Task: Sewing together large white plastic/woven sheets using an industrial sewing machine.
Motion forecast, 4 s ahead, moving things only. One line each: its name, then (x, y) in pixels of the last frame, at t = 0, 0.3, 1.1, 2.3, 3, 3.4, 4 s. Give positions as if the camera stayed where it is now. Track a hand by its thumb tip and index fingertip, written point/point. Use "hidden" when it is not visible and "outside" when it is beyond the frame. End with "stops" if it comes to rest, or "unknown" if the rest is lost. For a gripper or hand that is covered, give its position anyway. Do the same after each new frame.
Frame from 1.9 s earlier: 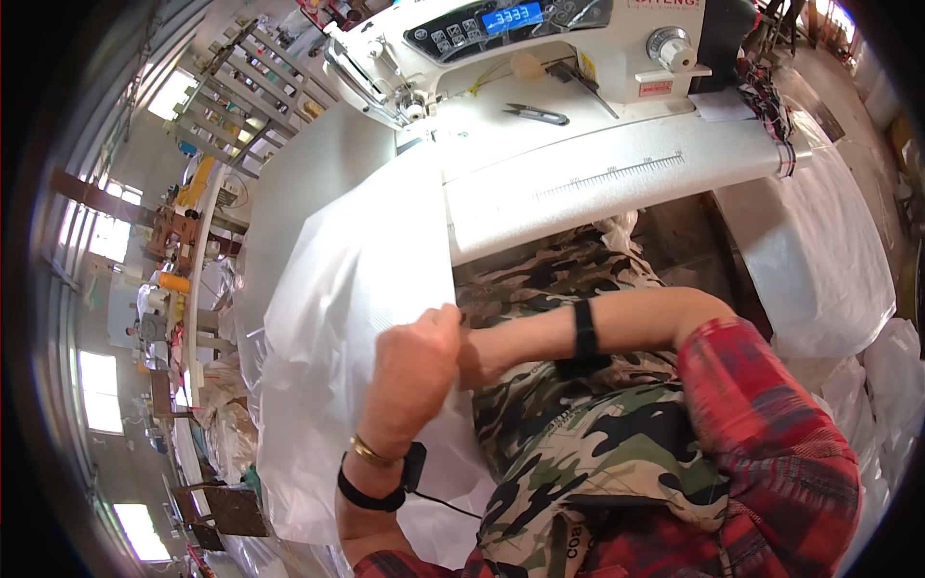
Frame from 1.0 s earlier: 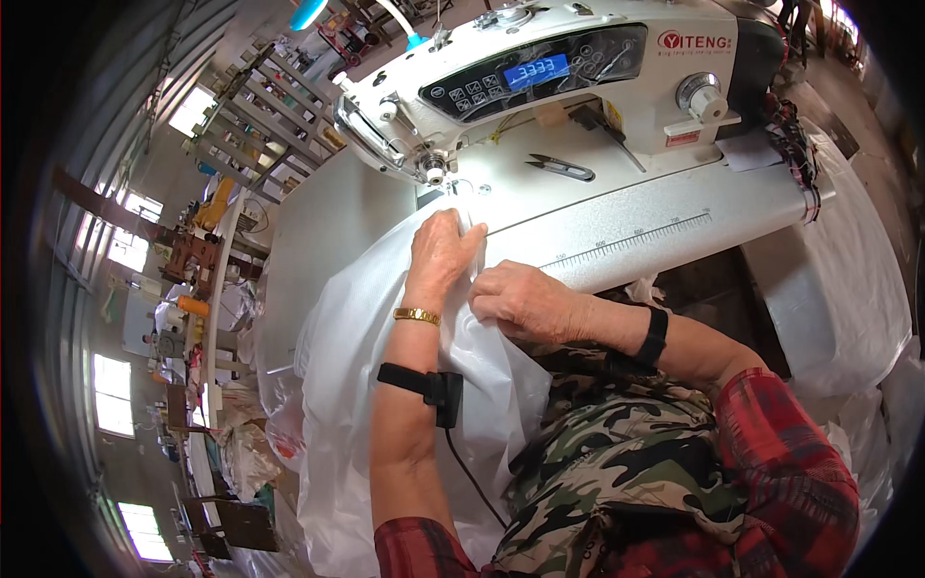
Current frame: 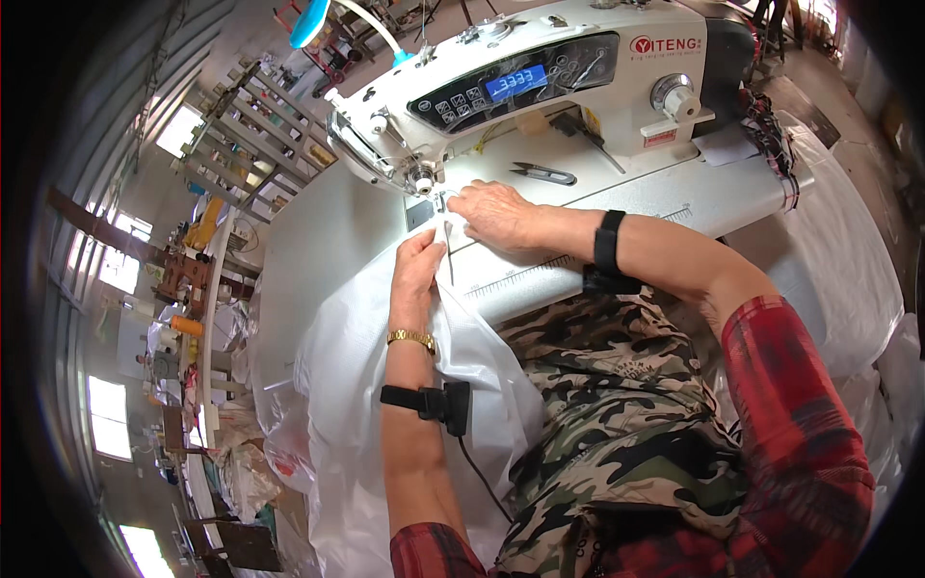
large white woven plastic sack with clear liner: (373, 376) (371, 371) (379, 374) (377, 369) (387, 391) (402, 394) (400, 411)
left hand: (444, 241)/(455, 232) (443, 240)/(451, 227) (451, 246)/(450, 230) (448, 238)/(444, 230) (468, 280)/(455, 272) (512, 412)/(497, 397) (511, 390)/(505, 388)
right hand: (461, 223)/(456, 216) (453, 219)/(450, 215) (451, 218)/(453, 212) (464, 220)/(463, 215) (530, 323)/(510, 288) (534, 354)/(543, 345) (539, 379)/(548, 370)

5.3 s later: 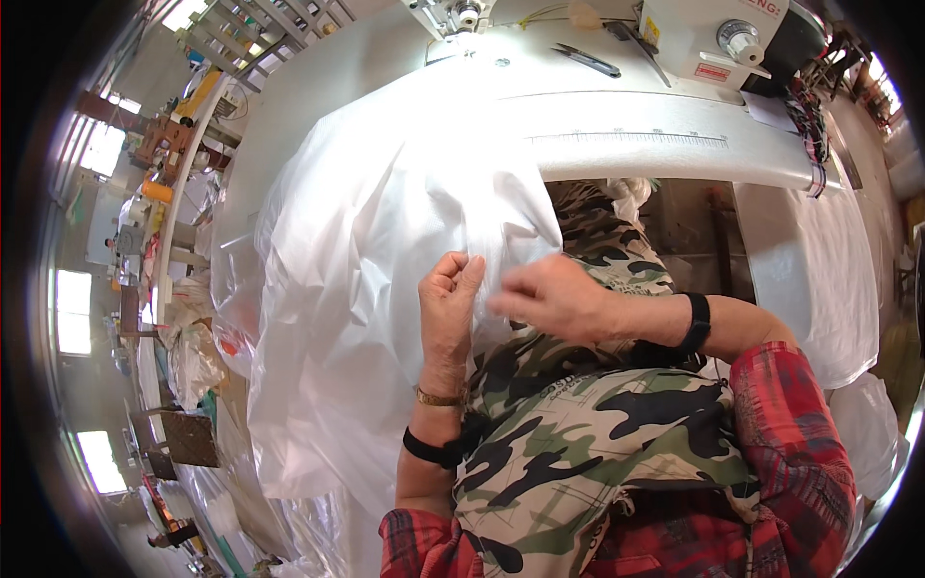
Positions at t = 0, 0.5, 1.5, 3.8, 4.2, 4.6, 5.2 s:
large white woven plastic sack with clear liner: (364, 267) (363, 264) (367, 271) (326, 284) (324, 280) (333, 267) (351, 236)
left hand: (478, 257)/(483, 268) (476, 264)/(475, 262) (510, 252)/(508, 256) (468, 246)/(449, 231) (445, 247)/(443, 237) (448, 256)/(444, 238) (471, 241)/(473, 242)
right hand: (496, 300)/(517, 302) (510, 266)/(519, 286) (538, 273)/(538, 266) (469, 202)/(471, 180) (470, 164)/(477, 142) (467, 119)/(475, 99) (471, 121)/(478, 91)

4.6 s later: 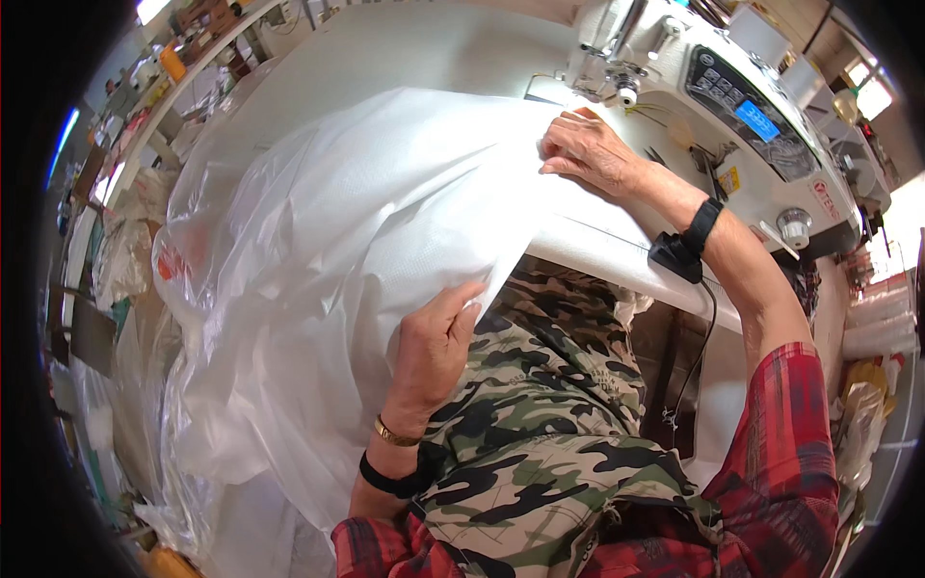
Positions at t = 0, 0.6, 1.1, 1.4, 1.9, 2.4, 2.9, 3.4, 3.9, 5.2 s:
large white woven plastic sack with clear liner: (340, 260) (378, 237) (377, 198) (381, 175) (386, 233) (346, 226) (364, 212) (374, 232) (353, 223) (397, 255)
left hand: (479, 308)/(480, 287) (507, 303)/(508, 305) (539, 212)/(530, 216) (552, 161)/(546, 159) (474, 362)/(478, 332) (206, 306)/(164, 302) (281, 228)/(254, 211) (358, 299)/(331, 286) (429, 347)/(419, 329) (404, 391)/(391, 394)
right hand: (544, 175)/(557, 157) (544, 178)/(562, 151) (546, 172)/(554, 151) (562, 157)/(555, 147) (574, 167)/(575, 159) (474, 281)/(475, 249) (473, 347)/(449, 324) (604, 333)/(611, 311) (499, 350)/(495, 339) (487, 413)/(478, 410)

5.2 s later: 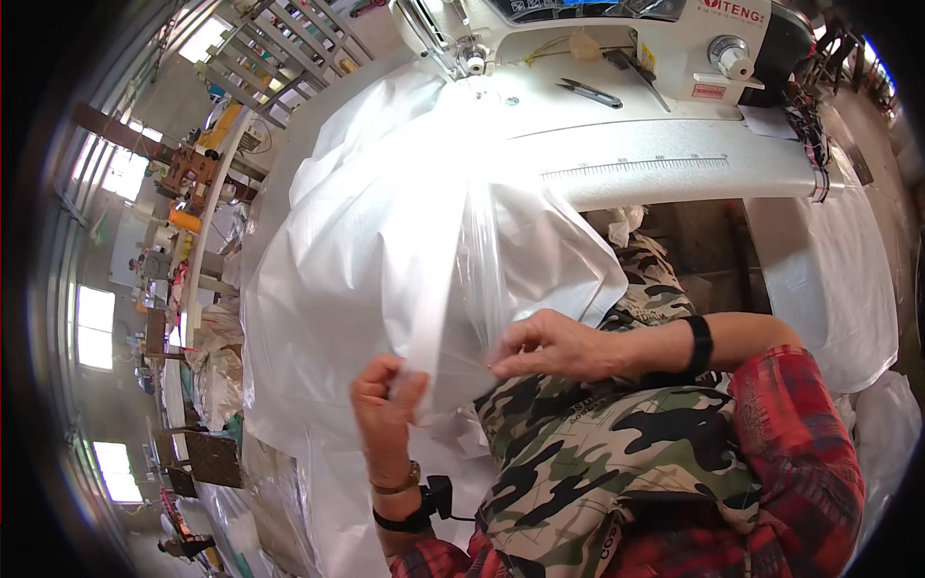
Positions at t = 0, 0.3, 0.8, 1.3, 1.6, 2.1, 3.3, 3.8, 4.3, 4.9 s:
large white woven plastic sack with clear liner: (376, 275) (384, 290) (388, 287) (387, 297) (384, 305) (383, 321) (365, 285) (362, 331) (360, 350) (358, 335)
left hand: (420, 369)/(413, 375) (506, 381)/(499, 382) (496, 368)/(506, 366) (487, 357)/(493, 372) (499, 354)/(507, 326) (530, 349)/(534, 334) (442, 357)/(451, 352) (489, 350)/(489, 341) (490, 344)/(482, 320) (462, 340)/(457, 321)
right hand: (497, 368)/(497, 370) (528, 415)/(536, 403) (527, 434)/(524, 417) (613, 258)/(615, 237) (605, 296)/(606, 288) (556, 366)/(556, 353) (391, 423)/(384, 413) (487, 271)/(490, 260) (505, 308)/(489, 296) (489, 234)/(491, 213)

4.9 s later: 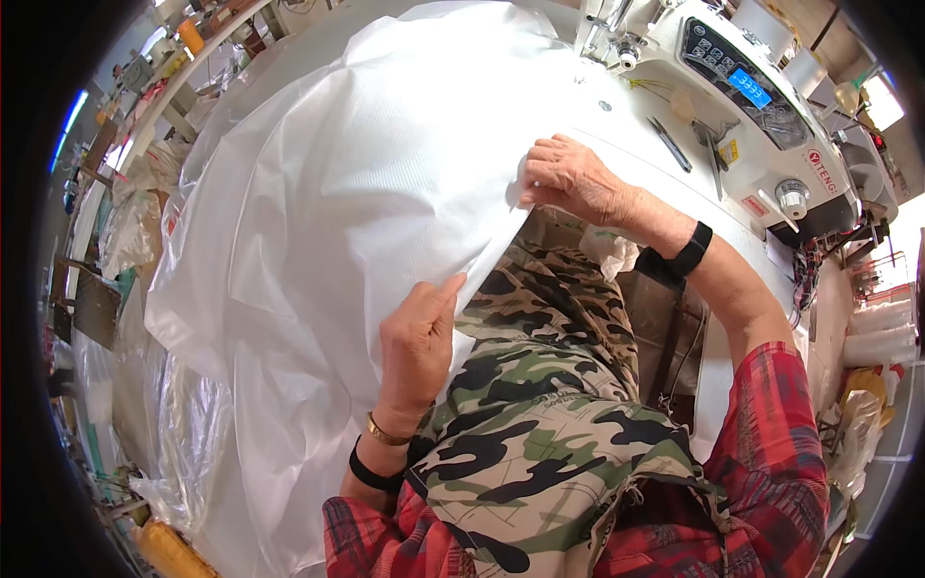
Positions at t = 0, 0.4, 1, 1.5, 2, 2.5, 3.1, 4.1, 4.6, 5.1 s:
large white woven plastic sack with clear liner: (332, 238) (343, 216) (382, 162) (375, 148) (373, 166) (368, 176) (404, 178) (417, 206) (391, 224) (357, 234)
left hand: (454, 298)/(459, 276) (479, 315)/(486, 299) (512, 248)/(499, 252) (556, 147)/(551, 145) (510, 212)/(507, 188) (416, 304)/(409, 301) (350, 337)/(365, 353) (465, 312)/(456, 304) (479, 313)/(450, 304) (473, 305)/(454, 301)
right hand: (524, 207)/(537, 189) (537, 157)/(551, 131) (547, 142)/(568, 122) (554, 136)/(565, 118) (584, 126)/(585, 110) (519, 242)/(556, 226) (502, 310)/(506, 337) (515, 346)/(519, 349) (512, 392)/(521, 386) (504, 391)/(511, 389)

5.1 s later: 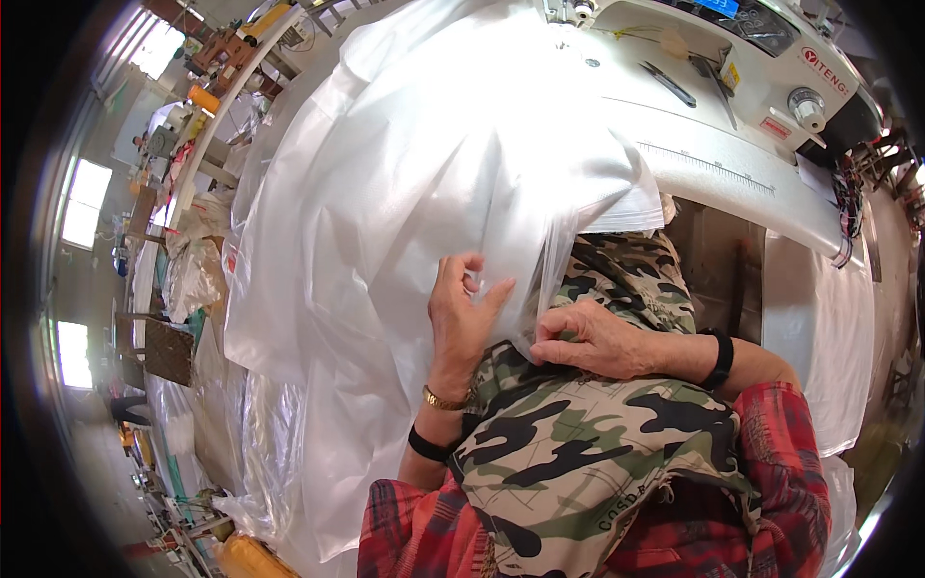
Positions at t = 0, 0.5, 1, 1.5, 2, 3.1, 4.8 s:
large white woven plastic sack with clear liner: (383, 231) (378, 243) (394, 227) (383, 244) (396, 239) (392, 212) (390, 227)
left hand: (504, 278)/(486, 277) (501, 285)/(486, 284) (500, 316)/(483, 305) (494, 307)/(477, 301) (518, 325)/(514, 316) (430, 261)/(445, 256) (531, 295)/(535, 241)
right hand: (536, 354)/(547, 353) (535, 355)/(546, 355) (530, 357)/(543, 355) (528, 354)/(541, 355) (520, 377)/(527, 369) (485, 332)/(474, 323) (589, 217)/(590, 207)

